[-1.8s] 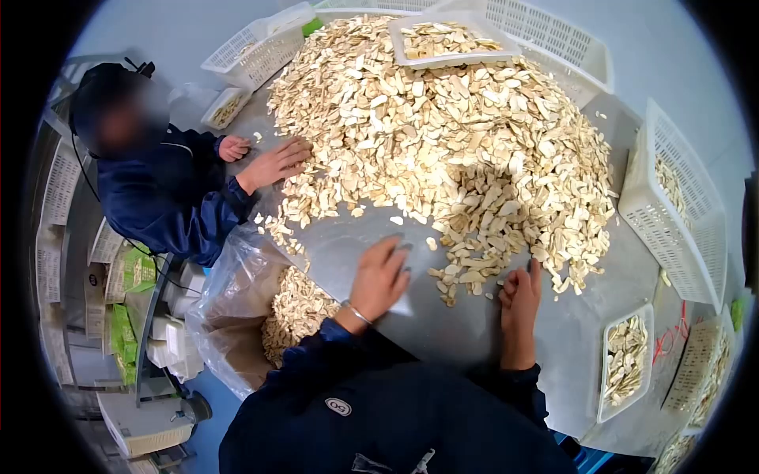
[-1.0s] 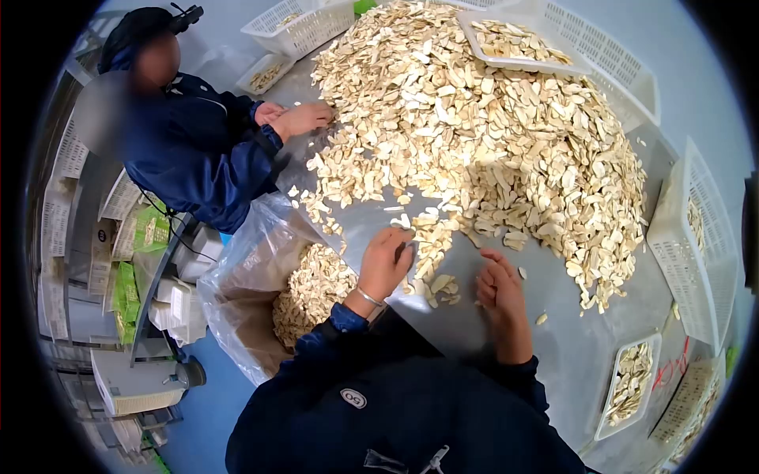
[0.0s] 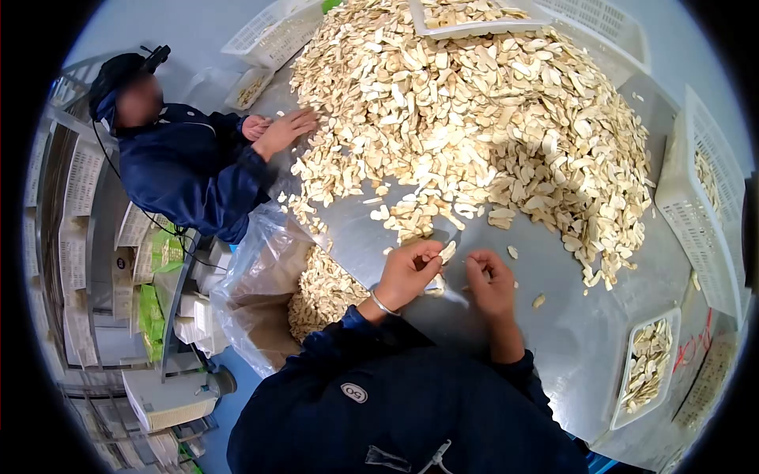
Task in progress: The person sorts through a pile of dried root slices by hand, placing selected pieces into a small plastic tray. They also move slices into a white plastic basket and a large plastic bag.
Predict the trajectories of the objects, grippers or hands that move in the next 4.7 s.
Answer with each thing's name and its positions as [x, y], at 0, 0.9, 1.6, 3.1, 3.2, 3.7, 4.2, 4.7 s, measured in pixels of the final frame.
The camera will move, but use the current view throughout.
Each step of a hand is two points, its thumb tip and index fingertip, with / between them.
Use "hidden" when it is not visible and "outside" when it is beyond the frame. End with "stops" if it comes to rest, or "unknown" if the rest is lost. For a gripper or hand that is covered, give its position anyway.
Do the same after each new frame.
pale oval root slice: [447, 252] [461, 259] hidden hidden hidden hidden hidden hidden
left hand: [440, 260]/[444, 250] [453, 264]/[457, 257] [383, 260]/[384, 260] [429, 266]/[431, 259] [425, 266]/[426, 266] [418, 221]/[415, 205] [422, 227]/[424, 222] [430, 234]/[421, 229]
right hand: [467, 262]/[466, 259] [473, 260]/[475, 247] [471, 263]/[469, 253] [449, 275]/[442, 270] [450, 276]/[445, 271] [461, 267]/[455, 261] stops

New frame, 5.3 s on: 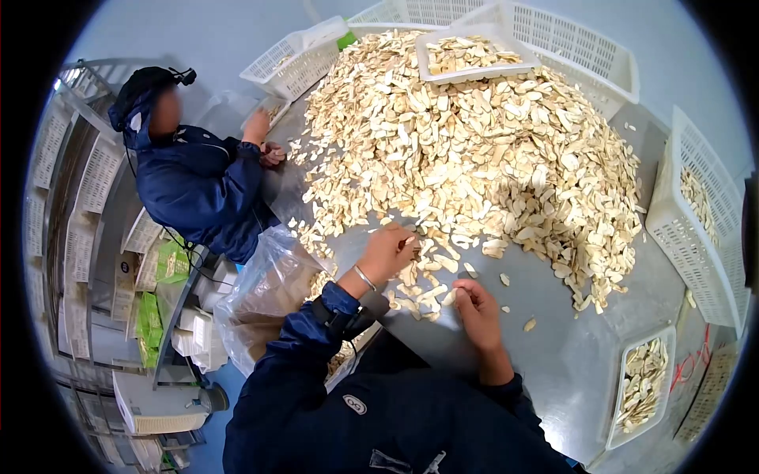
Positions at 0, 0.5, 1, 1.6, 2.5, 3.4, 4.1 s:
left hand: [412, 246]/[412, 240] [431, 241]/[426, 241] [448, 177]/[449, 185] [385, 234]/[384, 233] [388, 245]/[389, 234] [418, 237]/[423, 237] [383, 263]/[385, 253]

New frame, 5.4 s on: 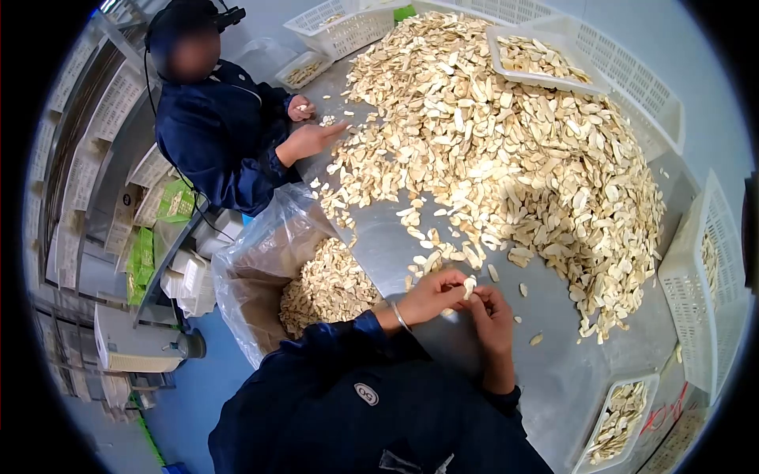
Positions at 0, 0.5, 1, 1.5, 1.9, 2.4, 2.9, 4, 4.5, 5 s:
small cluster of dried root slices: [439, 261] [439, 261] [439, 261] [439, 261] [439, 261] [439, 261] [439, 261] [448, 288] [433, 256] [430, 271]
small handful of dried root slices: hidden hidden hidden [434, 263] [436, 268] [470, 299] [475, 309] [528, 292] hidden hidden
left hand: [464, 290]/[469, 289] [463, 298]/[465, 302] [416, 256]/[420, 252] [427, 264]/[430, 252] [435, 267]/[440, 262] [413, 221]/[416, 215] [437, 261]/[441, 254] [456, 268]/[459, 256] [461, 297]/[469, 282] [540, 356]/[546, 346]
right hand: [472, 297]/[471, 292] [470, 298]/[469, 298] [477, 295]/[473, 291] [479, 295]/[474, 291] [478, 294]/[473, 288] [477, 299]/[469, 294] [479, 293]/[470, 287] [542, 296]/[535, 292] [577, 309]/[572, 303] [617, 335]/[612, 333]

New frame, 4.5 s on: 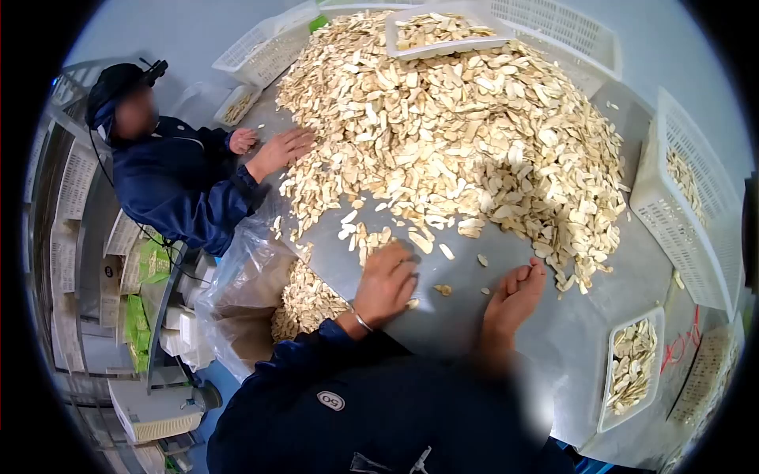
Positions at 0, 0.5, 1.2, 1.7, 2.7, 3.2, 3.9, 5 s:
small cluster of dried root slices: [375, 250] [378, 265] [332, 261] [306, 254] hidden hidden hidden hidden
left hand: [414, 282]/[417, 267] [517, 322]/[521, 310] [403, 287]/[397, 273] [354, 254]/[351, 242] [407, 248]/[411, 235] [394, 196]/[395, 189] [417, 188]/[411, 178] [400, 248]/[408, 238]
right hand: [539, 265]/[532, 260] [596, 281]/[589, 279] [581, 272]/[576, 265] [575, 268]/[568, 267] [461, 266]/[446, 265] [460, 270]/[450, 269] stops

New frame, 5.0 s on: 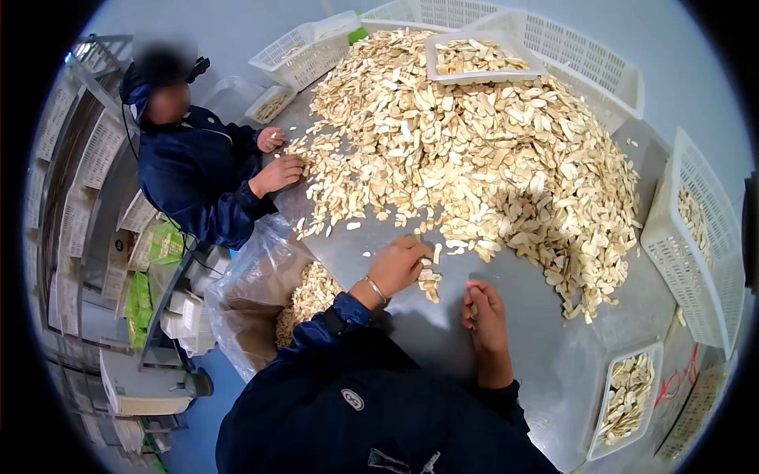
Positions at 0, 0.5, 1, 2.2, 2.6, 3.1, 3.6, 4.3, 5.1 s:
left hand: [420, 262]/[428, 254] [420, 261]/[423, 252] [392, 344]/[391, 342] [394, 359]/[386, 356] [389, 361]/[384, 360] [420, 306]/[425, 283] [435, 272]/[439, 257] [430, 237]/[430, 232] [456, 260]/[454, 258]
right hand: [474, 290]/[468, 285] [471, 288]/[461, 285] [464, 289]/[453, 288] [467, 291]/[459, 286] [466, 292]/[459, 286] [467, 293]/[461, 286] [468, 292]/[461, 287] [470, 290]/[464, 285] [477, 287]/[471, 282]

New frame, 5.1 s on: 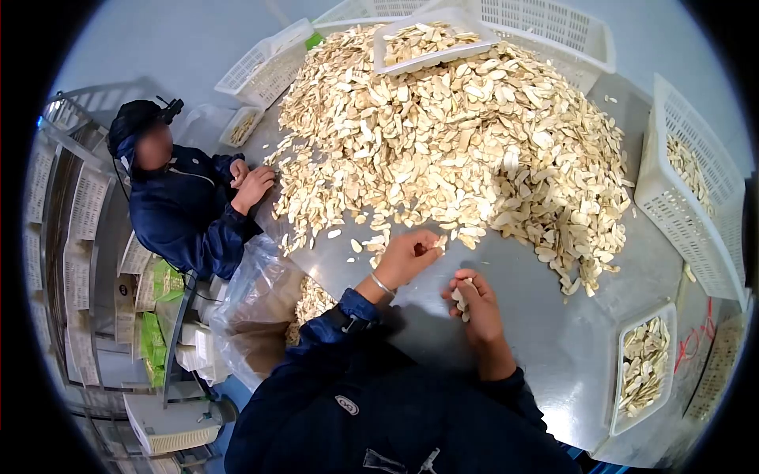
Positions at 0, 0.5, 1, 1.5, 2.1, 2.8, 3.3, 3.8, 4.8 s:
small handful of dried root slices: [460, 300] [473, 283] [475, 291] [474, 293] [481, 286] [475, 289] [501, 279] [498, 285] [483, 294]
pale thin root slice: hidden hidden hidden [449, 241] [460, 273] [453, 272] [459, 267] [476, 267] [463, 272]
left hand: [438, 253]/[435, 251] [443, 257]/[446, 245] [443, 229]/[442, 220] [448, 254]/[446, 236] [454, 278]/[459, 272] [456, 278]/[461, 269] [451, 277]/[453, 268] [479, 274]/[483, 276] [464, 275]/[473, 271]
right hand: [462, 278]/[456, 274] [471, 275]/[469, 272] [474, 278]/[473, 273] [471, 280]/[469, 272] [466, 279]/[464, 274] [460, 282]/[461, 275] [510, 268]/[507, 265] [484, 276]/[484, 272] [474, 284]/[478, 272]

